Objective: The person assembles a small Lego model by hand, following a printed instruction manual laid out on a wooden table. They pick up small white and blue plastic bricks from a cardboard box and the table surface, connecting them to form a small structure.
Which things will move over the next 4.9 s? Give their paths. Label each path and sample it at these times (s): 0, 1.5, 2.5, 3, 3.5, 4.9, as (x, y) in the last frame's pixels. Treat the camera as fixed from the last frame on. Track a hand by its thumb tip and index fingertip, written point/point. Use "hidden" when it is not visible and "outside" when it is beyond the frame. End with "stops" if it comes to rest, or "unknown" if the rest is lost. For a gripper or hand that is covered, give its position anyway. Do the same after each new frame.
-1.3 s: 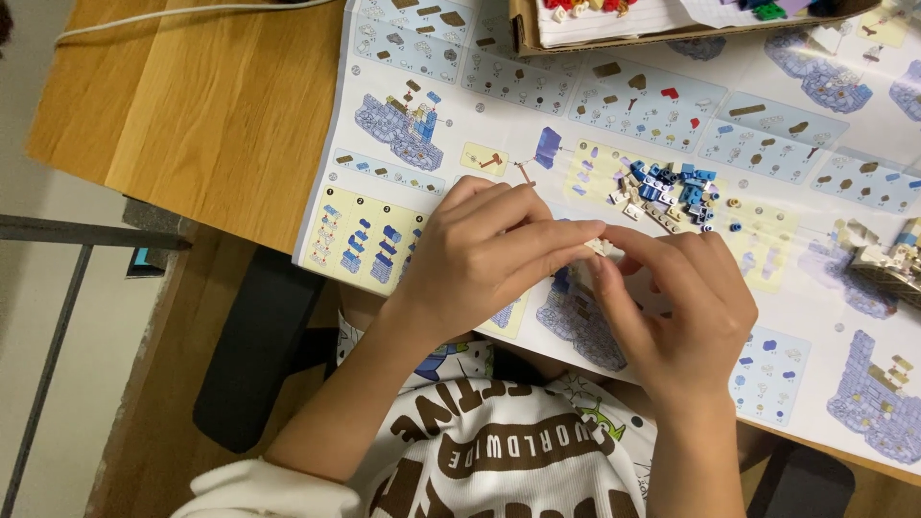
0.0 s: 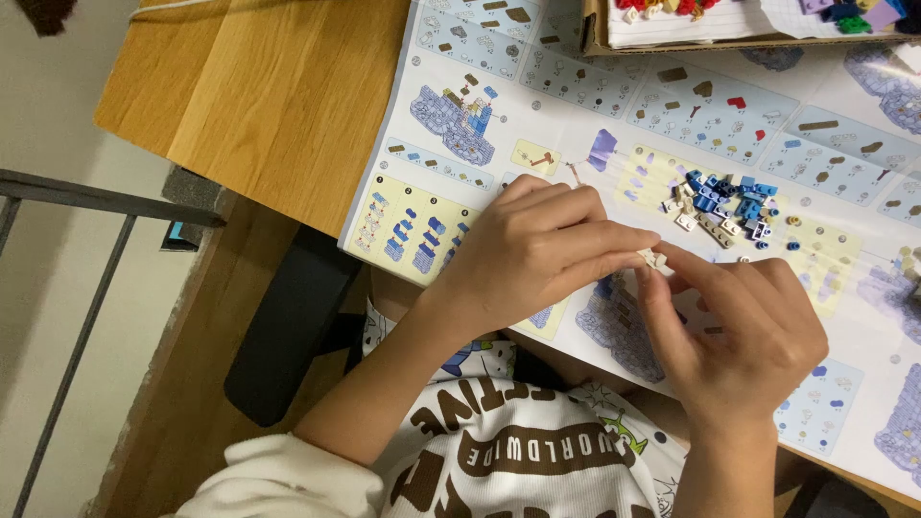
small white brick assembly: (655, 262) (652, 262) (651, 257) (650, 257) (650, 263) (741, 265)
left hand: (634, 257)/(648, 239) (629, 257)/(643, 242) (625, 255)/(634, 241) (627, 259)/(629, 244) (628, 267)/(633, 246) (635, 246)/(651, 221)
right hand: (658, 253)/(660, 250) (653, 261)/(661, 267) (654, 256)/(667, 249) (656, 254)/(668, 249) (653, 259)/(664, 257) (741, 263)/(750, 270)

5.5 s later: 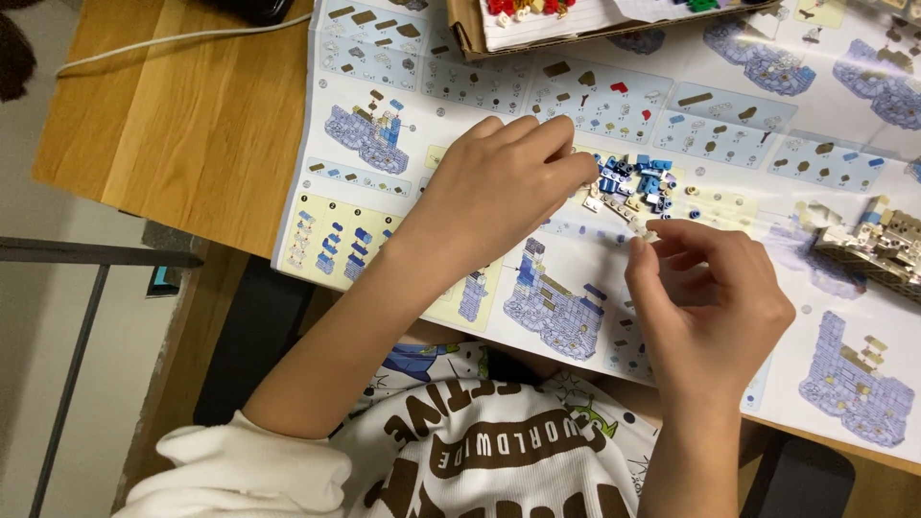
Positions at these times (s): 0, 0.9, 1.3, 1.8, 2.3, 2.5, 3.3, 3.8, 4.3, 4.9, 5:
small white brick assembly: (645, 232) (556, 237) (554, 238) (544, 236) stops
left hand: (547, 175)/(572, 181) (503, 218)/(521, 202) (517, 232)/(531, 207) (515, 237)/(531, 216) (517, 235)/(536, 223) (522, 243)/(537, 228) (529, 253)/(538, 228) stops
right hand: (649, 238)/(654, 234) (560, 238)/(567, 231) (560, 237)/(563, 226) (555, 237)/(558, 223) (549, 242)/(552, 230) (551, 244)/(554, 231) (552, 248)/(555, 238) (547, 248)/(554, 232) (549, 242)/(558, 228) (548, 242)/(554, 233) (548, 242)/(553, 234)

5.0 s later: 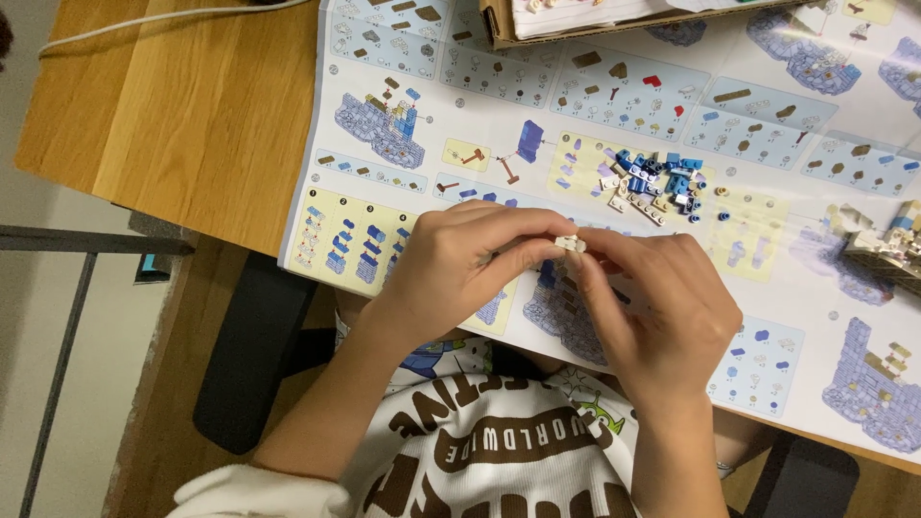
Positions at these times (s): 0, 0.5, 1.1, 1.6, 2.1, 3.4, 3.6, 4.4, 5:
left hand: (554, 253)/(565, 227) (557, 253)/(571, 227) (556, 252)/(568, 228) (559, 263)/(567, 235) (558, 265)/(562, 246) (548, 249)/(552, 237) (544, 250)/(549, 238) (549, 251)/(568, 230) (545, 252)/(561, 233)
right hand: (576, 247)/(582, 238) (575, 254)/(586, 232) (578, 256)/(579, 242) (586, 252)/(588, 246) (581, 248)/(597, 242) (570, 248)/(585, 231) (567, 245)/(578, 231) (597, 241)/(598, 232) (586, 241)/(598, 240)

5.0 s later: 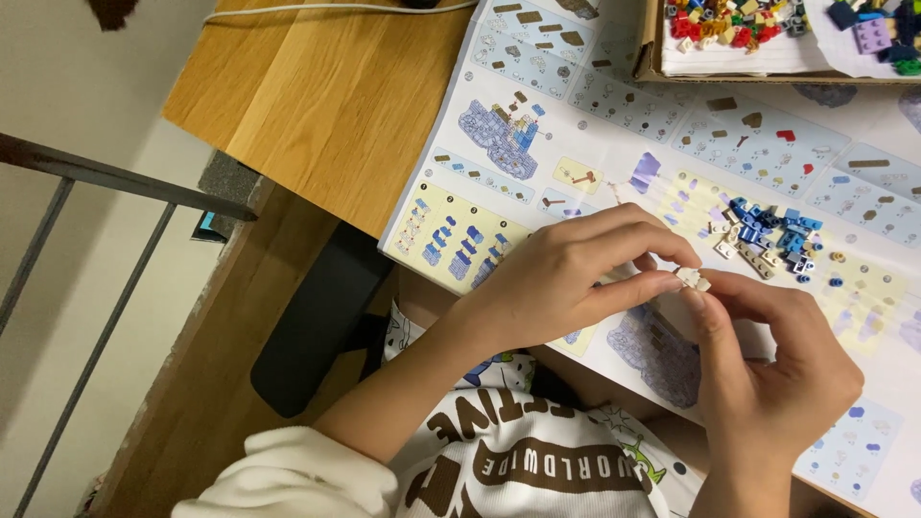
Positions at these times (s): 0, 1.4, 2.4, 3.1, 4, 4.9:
small white brick assembly: (692, 279) (695, 273) (691, 275) (694, 275) (693, 275) (743, 261)
tiny round beige piece: hidden (734, 246) (713, 263) (704, 267) (699, 267) hidden
left hand: (670, 280)/(690, 265) (678, 277)/(687, 263) (672, 278)/(691, 259) (677, 273)/(697, 255) (675, 276)/(692, 260) (725, 266)/(744, 250)
right hand: (699, 278)/(712, 280) (742, 253)/(751, 234) (731, 270)/(736, 260) (717, 288)/(730, 276) (691, 286)/(718, 269) (742, 275)/(778, 270)

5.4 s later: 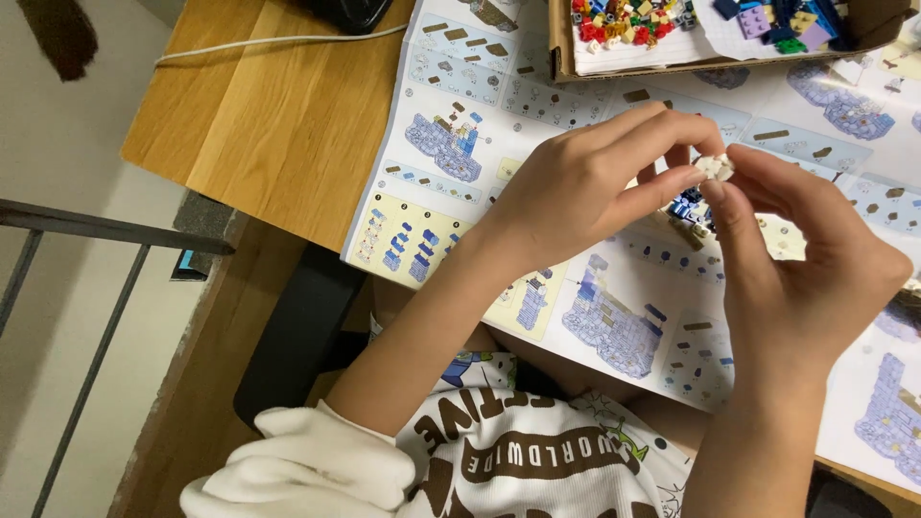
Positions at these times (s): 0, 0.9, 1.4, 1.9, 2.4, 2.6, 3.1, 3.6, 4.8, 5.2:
small white brick assembly: (714, 168) (696, 198) stops
left hand: (695, 175)/(710, 156) (679, 197)/(696, 182) (678, 206)/(699, 183) (679, 205)/(690, 178) (674, 203)/(685, 183) (673, 210)/(691, 183) (674, 207)/(688, 178) (677, 201)/(687, 177) (679, 206)/(685, 175) (680, 209)/(688, 180)
right hand: (713, 169)/(736, 154) (710, 197)/(715, 184) (717, 201)/(711, 185) (713, 207)/(714, 178) (688, 200)/(720, 178) (693, 199)/(717, 186) (691, 206)/(711, 185) (688, 212)/(722, 174) (690, 190)/(712, 179) (692, 198)/(722, 178)

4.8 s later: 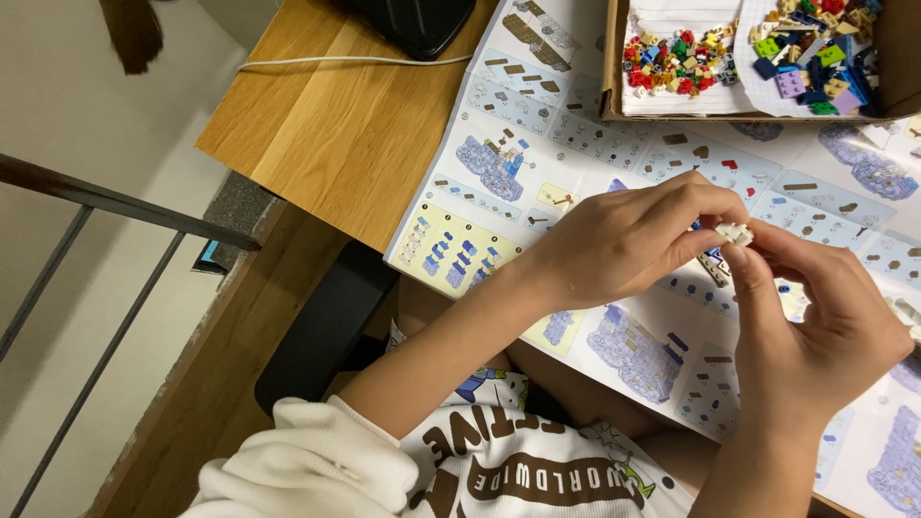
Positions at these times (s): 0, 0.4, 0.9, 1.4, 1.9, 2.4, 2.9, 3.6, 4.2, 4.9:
small white brick assembly: (734, 233) (735, 236) (729, 235) (794, 237) (861, 258) (871, 257) (873, 256) (850, 258) (726, 254) (733, 254)
left hand: (722, 244)/(732, 216) (722, 247)/(734, 221) (716, 248)/(725, 221) (714, 249)/(729, 207) (673, 228)/(708, 220) (741, 254)/(759, 243) (733, 250)/(747, 267) (763, 242)/(738, 243) (707, 209)/(694, 216) (716, 237)/(733, 232)
right hand: (732, 231)/(754, 223) (732, 238)/(763, 223) (730, 235)/(754, 230) (797, 239)/(820, 237) (862, 268)/(885, 257) (870, 267)/(888, 257) (871, 259)/(899, 257) (849, 263)/(878, 259) (732, 260)/(751, 253) (736, 259)/(757, 250)

